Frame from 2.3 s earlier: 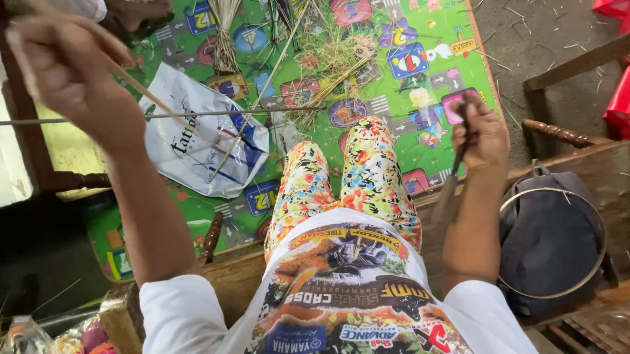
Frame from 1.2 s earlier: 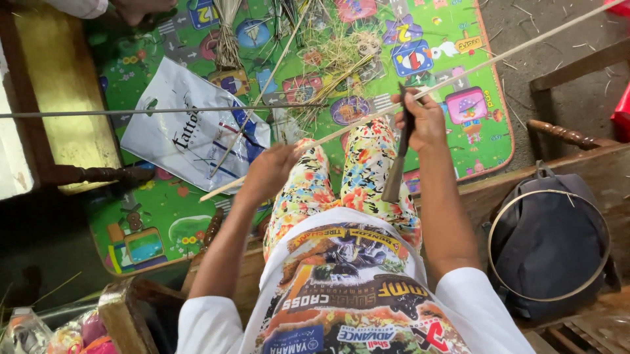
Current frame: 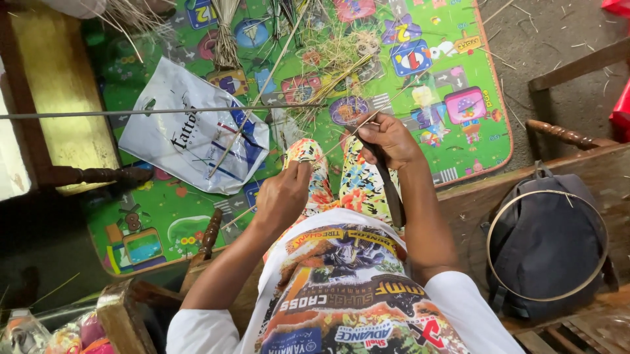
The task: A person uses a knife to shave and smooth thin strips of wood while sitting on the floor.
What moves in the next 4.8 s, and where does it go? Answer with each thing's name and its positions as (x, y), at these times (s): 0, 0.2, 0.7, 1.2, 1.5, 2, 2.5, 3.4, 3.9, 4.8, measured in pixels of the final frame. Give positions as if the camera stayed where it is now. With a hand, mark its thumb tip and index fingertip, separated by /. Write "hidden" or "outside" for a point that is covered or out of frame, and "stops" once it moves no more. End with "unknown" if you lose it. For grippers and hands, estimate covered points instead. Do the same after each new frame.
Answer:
long thin pale wooden strip: (372, 117) (367, 119) (378, 120) (355, 131) (355, 139) (344, 153) (313, 167) (265, 197) (267, 162) (394, 129)
long dark knife: (385, 177) (381, 177) (422, 151) (378, 180) (406, 161) (445, 148) (393, 171) (476, 146) (452, 154) (387, 194)
left hand: (308, 171)/(303, 177) (302, 177)/(298, 183) (271, 200)/(268, 200) (343, 143)/(340, 144) (324, 169)/(320, 172) (259, 202)/(262, 203) (336, 154)/(334, 158) (253, 204)/(254, 202) (261, 168)/(260, 179) (341, 170)/(342, 176)
right hand: (360, 133)/(362, 123) (355, 134)/(355, 124) (412, 99)/(412, 95) (355, 138)/(356, 128) (394, 111)/(395, 105) (441, 95)/(442, 91) (374, 123)/(377, 117) (481, 93)/(482, 93) (454, 99)/(453, 94) (363, 166)/(363, 146)

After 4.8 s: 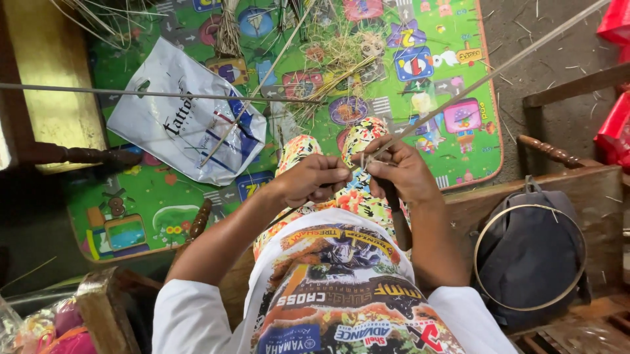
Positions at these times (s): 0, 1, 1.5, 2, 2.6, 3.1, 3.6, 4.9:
long thin pale wooden strip: (404, 135) (404, 144) (387, 145) (394, 131) (383, 144) (366, 151) (369, 123) (292, 167)
long dark knife: (392, 199) (436, 178) (455, 167) (412, 181) (455, 171) (523, 163) (477, 161) (487, 153)
left hand: (347, 171)/(347, 177) (299, 201)/(299, 207) (252, 207)/(252, 212) (375, 137)/(377, 144) (333, 160)/(332, 168) (272, 177)/(276, 186) (269, 160)/(276, 169) (313, 162)/(322, 162)
right hand: (369, 169)/(371, 149) (430, 140)/(437, 122) (461, 120)/(468, 104) (400, 136)/(404, 121) (459, 125)/(469, 110) (560, 106)/(574, 98) (496, 109)/(497, 81) (505, 98)/(513, 87)

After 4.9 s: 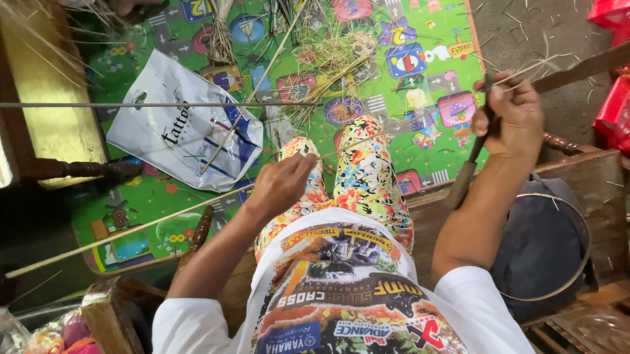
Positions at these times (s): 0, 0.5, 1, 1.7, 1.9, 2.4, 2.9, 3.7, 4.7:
long thin pale wooden strip: (285, 170) (307, 143) (329, 154) (235, 189) (249, 189) (265, 176) (281, 176) (274, 183) (279, 180)
long dark knife: (478, 145) (444, 158) (449, 162) (409, 180) (384, 175) (449, 120) (379, 176) (358, 176) (361, 173)
left hand: (306, 164)/(315, 163) (302, 148)/(314, 138) (317, 157)/(331, 159) (290, 166)/(292, 165) (287, 167)/(288, 164) (291, 163)/(289, 161) (306, 165)/(303, 165) (312, 161)/(308, 160) (319, 161)/(316, 159)
right hand: (492, 89)/(499, 78) (443, 98)/(445, 82) (444, 113)/(448, 103) (414, 142)/(413, 135) (387, 139)/(385, 136) (475, 69)/(460, 67) (385, 130)/(375, 131) (352, 131)/(350, 133) (361, 131)/(357, 135)

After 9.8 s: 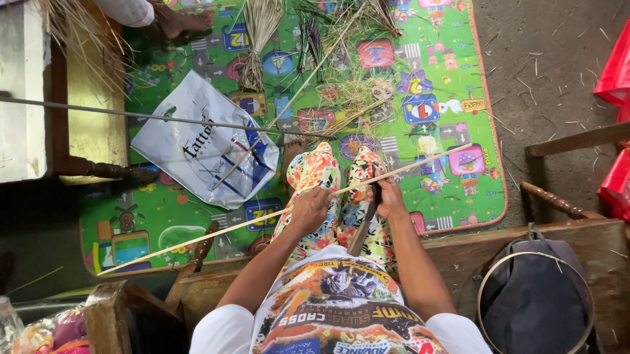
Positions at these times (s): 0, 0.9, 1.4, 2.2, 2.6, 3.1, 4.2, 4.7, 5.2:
long thin pale wooden strip: (289, 208) (288, 209) (302, 203) (334, 198) (334, 197) (324, 196) (328, 195) stops

